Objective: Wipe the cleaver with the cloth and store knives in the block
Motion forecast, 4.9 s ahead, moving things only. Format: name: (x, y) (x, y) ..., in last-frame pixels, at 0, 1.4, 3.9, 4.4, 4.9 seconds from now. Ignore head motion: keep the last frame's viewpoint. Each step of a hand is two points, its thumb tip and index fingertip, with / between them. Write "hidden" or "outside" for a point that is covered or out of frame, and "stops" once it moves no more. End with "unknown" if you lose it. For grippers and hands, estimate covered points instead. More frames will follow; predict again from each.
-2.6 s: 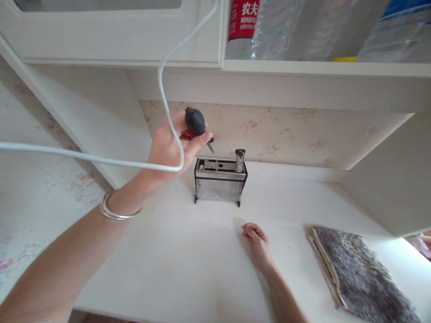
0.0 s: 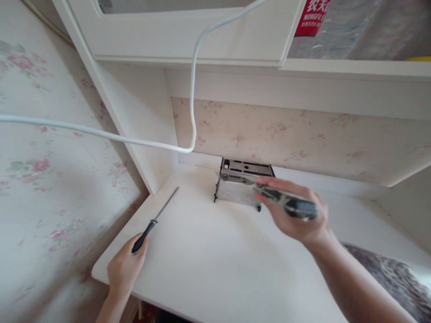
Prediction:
steel cleaver: (259, 188) (172, 221) stops
metal knife block: (241, 186) (241, 186) hidden (198, 163) (198, 163)
brown patterned cloth: (391, 285) (391, 285) (391, 285) (391, 285) (361, 289)
right hand: (261, 198)/(265, 182) (169, 247)/(168, 241) (216, 172)/(224, 163) (365, 241)/(378, 244) (379, 280)/(388, 278)

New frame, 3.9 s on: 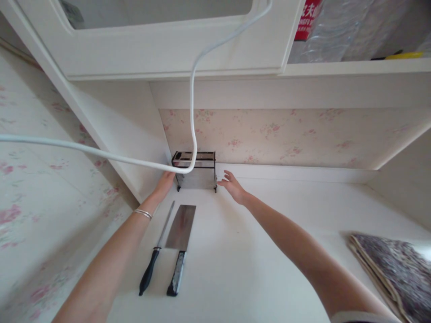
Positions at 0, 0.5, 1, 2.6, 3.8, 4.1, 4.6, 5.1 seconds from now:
brown patterned cloth: (397, 274) (397, 274) (404, 302) (215, 251) stops
right hand: (219, 183)/(224, 171) (375, 231)/(387, 232) (398, 270)/(404, 265) (269, 271)/(264, 258) unknown

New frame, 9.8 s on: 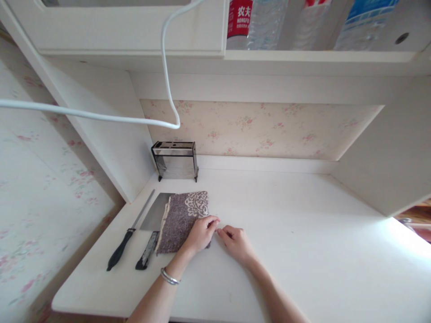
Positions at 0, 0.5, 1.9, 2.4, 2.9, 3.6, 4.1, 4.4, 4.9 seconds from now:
metal knife block: (176, 161) (176, 161) hidden (197, 154) (238, 159) (235, 159) stops
brown patterned cloth: (182, 221) (182, 221) (182, 221) (182, 221) (182, 221) (182, 221) (182, 221) (185, 233) (227, 255)

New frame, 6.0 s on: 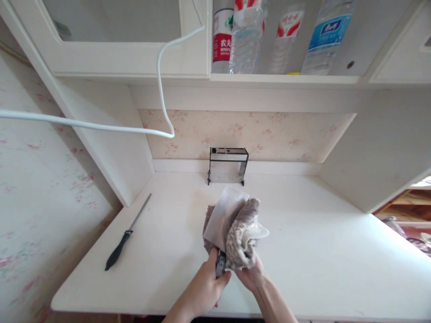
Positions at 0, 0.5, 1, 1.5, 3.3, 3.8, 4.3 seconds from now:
steel cleaver: (221, 226) (219, 245) (220, 229) (225, 223) (242, 195) (225, 232) (223, 224)
brown patterned cloth: (246, 235) (236, 229) (275, 203) (248, 237) (236, 228) (262, 201) (245, 236)
left hand: (229, 270)/(226, 256) (216, 286)/(221, 263) (216, 267)/(215, 255) (211, 255)/(220, 260) (229, 261)/(232, 249) (218, 277)/(217, 260) (204, 247)/(214, 258)

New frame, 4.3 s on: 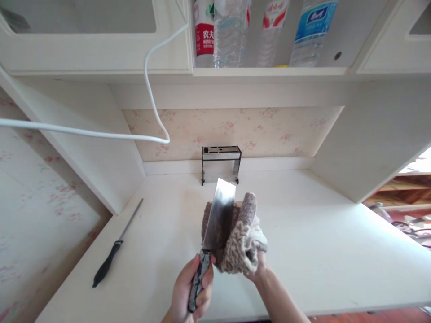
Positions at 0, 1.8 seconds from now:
steel cleaver: (216, 228) (248, 196)
brown patterned cloth: (241, 237) (231, 229)
left hand: (197, 255)/(208, 265) (217, 260)/(224, 251)
right hand: (241, 240)/(236, 240) (226, 232)/(227, 224)

